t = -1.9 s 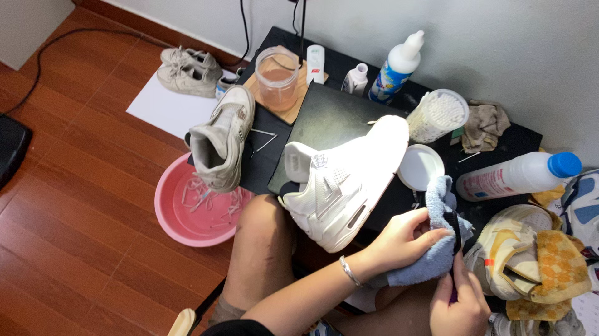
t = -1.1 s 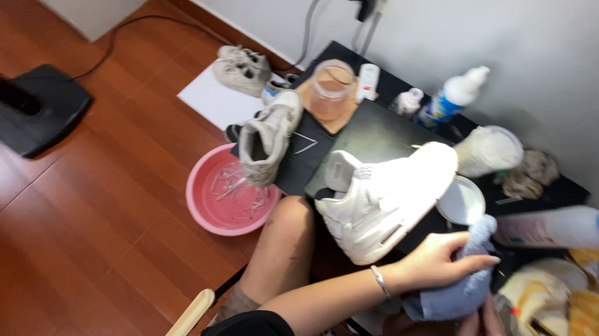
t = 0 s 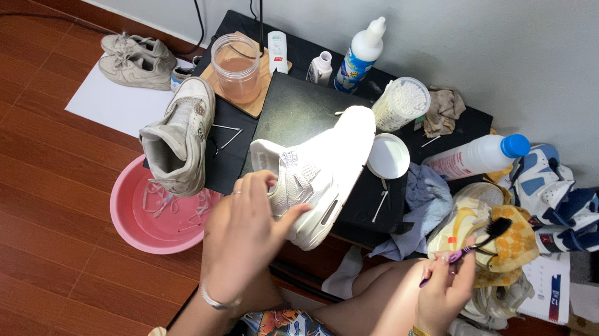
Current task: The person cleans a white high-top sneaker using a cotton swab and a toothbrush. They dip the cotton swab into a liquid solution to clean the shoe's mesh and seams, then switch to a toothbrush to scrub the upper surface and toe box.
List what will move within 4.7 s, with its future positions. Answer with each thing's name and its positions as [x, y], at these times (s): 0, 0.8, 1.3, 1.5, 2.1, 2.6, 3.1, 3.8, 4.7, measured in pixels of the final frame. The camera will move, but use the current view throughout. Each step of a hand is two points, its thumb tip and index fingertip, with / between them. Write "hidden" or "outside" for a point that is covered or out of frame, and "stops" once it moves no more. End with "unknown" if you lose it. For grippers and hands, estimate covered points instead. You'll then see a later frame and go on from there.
white high-top sneaker: [314, 175] [299, 159] [296, 176] [297, 175] [295, 170] [289, 166] [290, 168] [295, 168] [278, 167]
purple and black toothbrush: [465, 251] [446, 247] [412, 240] [395, 232] [353, 229] [334, 244] [351, 241] [325, 241] [324, 229]
left hand: [309, 212]/[275, 180] [264, 222]/[273, 207] [250, 231]/[268, 210] [257, 233]/[272, 210] [267, 222]/[282, 197] [274, 209]/[264, 197] [272, 196]/[269, 194] [266, 200]/[261, 192] [298, 242]/[295, 220]
right hand: [442, 257]/[468, 237] [430, 256]/[446, 233] [389, 246]/[397, 226] [362, 235]/[363, 220] [307, 245]/[312, 239] [297, 250]/[300, 245] [322, 233]/[320, 231] [313, 240]/[314, 230] [303, 236]/[304, 224]

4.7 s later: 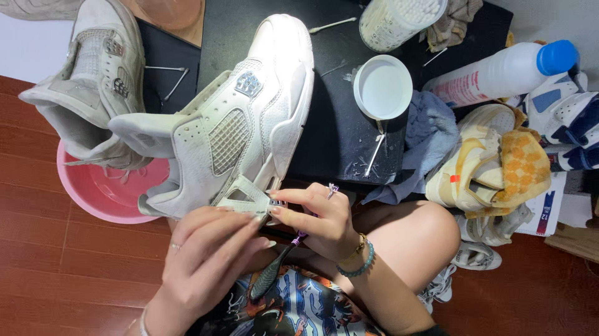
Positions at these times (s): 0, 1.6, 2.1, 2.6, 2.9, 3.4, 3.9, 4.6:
white high-top sneaker: [234, 131] [222, 129] [222, 130] [219, 129] [230, 127] [235, 137] [227, 130] [224, 132]
purple and black toothbrush: [292, 245] [322, 169] stops
cotton swab: hidden hidden hidden outside [415, 98] outside outside hidden
clear plastic jar of solution: [168, 11] [168, 11] [168, 11] [168, 11] [168, 11] [168, 11] [168, 11] outside
left hand: [267, 240]/[256, 220] [247, 219]/[250, 212] [245, 225]/[248, 214] [238, 216]/[237, 215] [226, 211]/[224, 209] [234, 217]/[227, 212] [230, 211]/[223, 210] [230, 210]/[223, 211]
right hand: [277, 221]/[275, 210] outside outside outside [455, 86]/[455, 95] outside outside outside

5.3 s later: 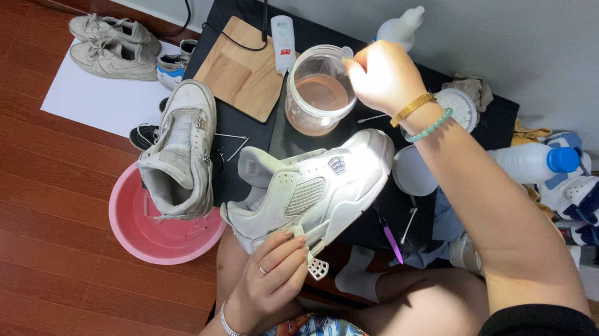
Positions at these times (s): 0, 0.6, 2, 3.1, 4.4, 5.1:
cotton swab: hidden hidden [326, 74] [360, 82] [313, 222] [308, 225]
clear plastic jar of solution: [320, 91] [312, 106] stops
left hand: [307, 261]/[306, 258] [311, 271]/[310, 273] [309, 257]/[313, 256] [311, 258]/[316, 263] [300, 265]/[311, 262] [296, 262]/[308, 261]
right hand: [348, 63]/[360, 80] [362, 49]/[338, 25] [334, 66]/[340, 67] [384, 77]/[384, 85] [337, 220]/[340, 214] [336, 222]/[341, 215]

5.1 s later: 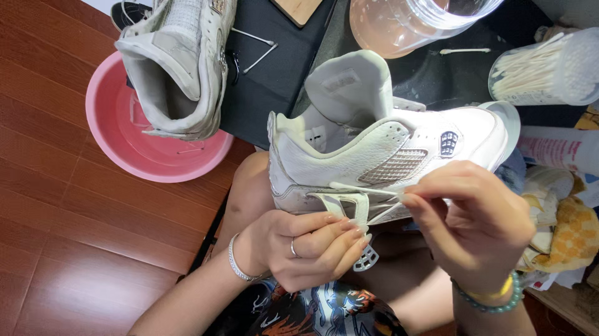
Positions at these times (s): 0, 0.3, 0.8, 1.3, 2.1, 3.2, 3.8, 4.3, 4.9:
cotton swab: [368, 189] [402, 193] [392, 193] [361, 195] [384, 193] [380, 180] [370, 187] [364, 201] [376, 209]
right hand: [409, 195]/[422, 188] [441, 196]/[454, 190] [437, 197]/[430, 189] [418, 218]/[389, 199] [434, 211]/[411, 195] [432, 189]/[401, 190] [425, 195]/[405, 189] [455, 187]/[403, 191] [428, 228]/[391, 207]

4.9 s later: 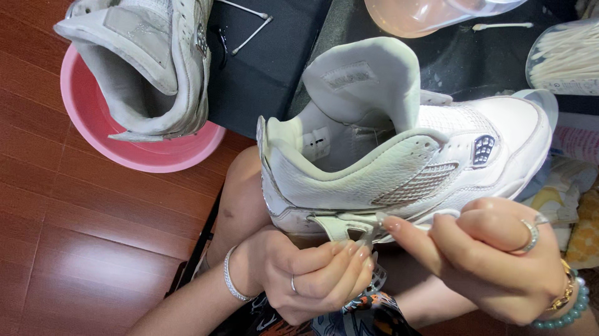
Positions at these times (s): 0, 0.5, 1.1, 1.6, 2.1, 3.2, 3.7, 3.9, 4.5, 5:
white high-top sneaker: [393, 163] [396, 167] [391, 167] [412, 167] [384, 149] [384, 144] [437, 135] [428, 140] [456, 131] [442, 134]
cotton swab: [386, 222] [394, 222] [567, 186] [571, 191] [537, 215] [592, 110] [564, 219] [569, 231] [536, 197] [509, 168]
round white lid: [545, 105] [545, 105] [545, 105] [545, 105] [545, 105] [522, 105] [470, 153] stops
left hand: [352, 256]/[365, 255] [356, 263]/[365, 257] [353, 259]/[362, 257] [374, 262]/[399, 275] [329, 225]/[313, 237] [339, 220]/[330, 221] [371, 154]/[385, 174] [366, 149]/[378, 172] [395, 132]/[417, 155] [367, 133]/[404, 127]
right hand: [446, 245]/[404, 223] [493, 208]/[458, 215] [560, 195]/[557, 180] [550, 182]/[532, 191] [519, 205]/[500, 209] [497, 115]/[574, 125] [507, 182]/[540, 208] [488, 197]/[534, 220] [446, 168]/[522, 197] [436, 170]/[517, 171]

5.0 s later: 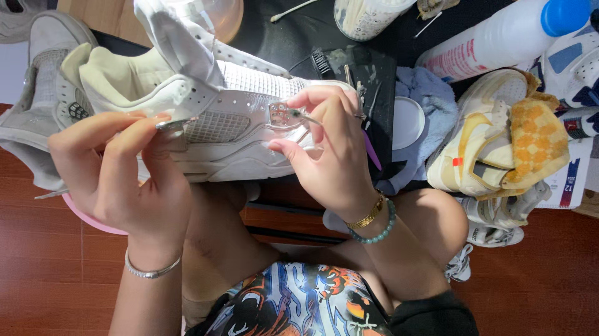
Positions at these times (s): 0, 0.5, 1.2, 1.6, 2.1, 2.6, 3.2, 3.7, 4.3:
white high-top sneaker: [215, 117] [235, 130] [225, 149] [223, 153] [221, 153] [224, 156] [221, 151] [218, 152] [222, 141]
cotton swab: [316, 121] [316, 174] [333, 182] [317, 175] [311, 170] [305, 175] [297, 173] [306, 166] [294, 178]
left hand: [152, 134]/[157, 122] [271, 197]/[281, 176] [285, 192]/[291, 194] [277, 194]/[289, 193] [268, 200]/[283, 196] [275, 200]/[284, 201] [277, 195]/[284, 198] [268, 196]/[280, 198] [266, 199]/[267, 187]
right hand: [269, 144]/[304, 121] [292, 161]/[314, 160] [333, 184]/[333, 176] [337, 169]/[333, 166] [327, 165]/[324, 161] [319, 172]/[311, 172] [313, 171]/[305, 171] [322, 163]/[315, 165] [309, 172]/[306, 173]

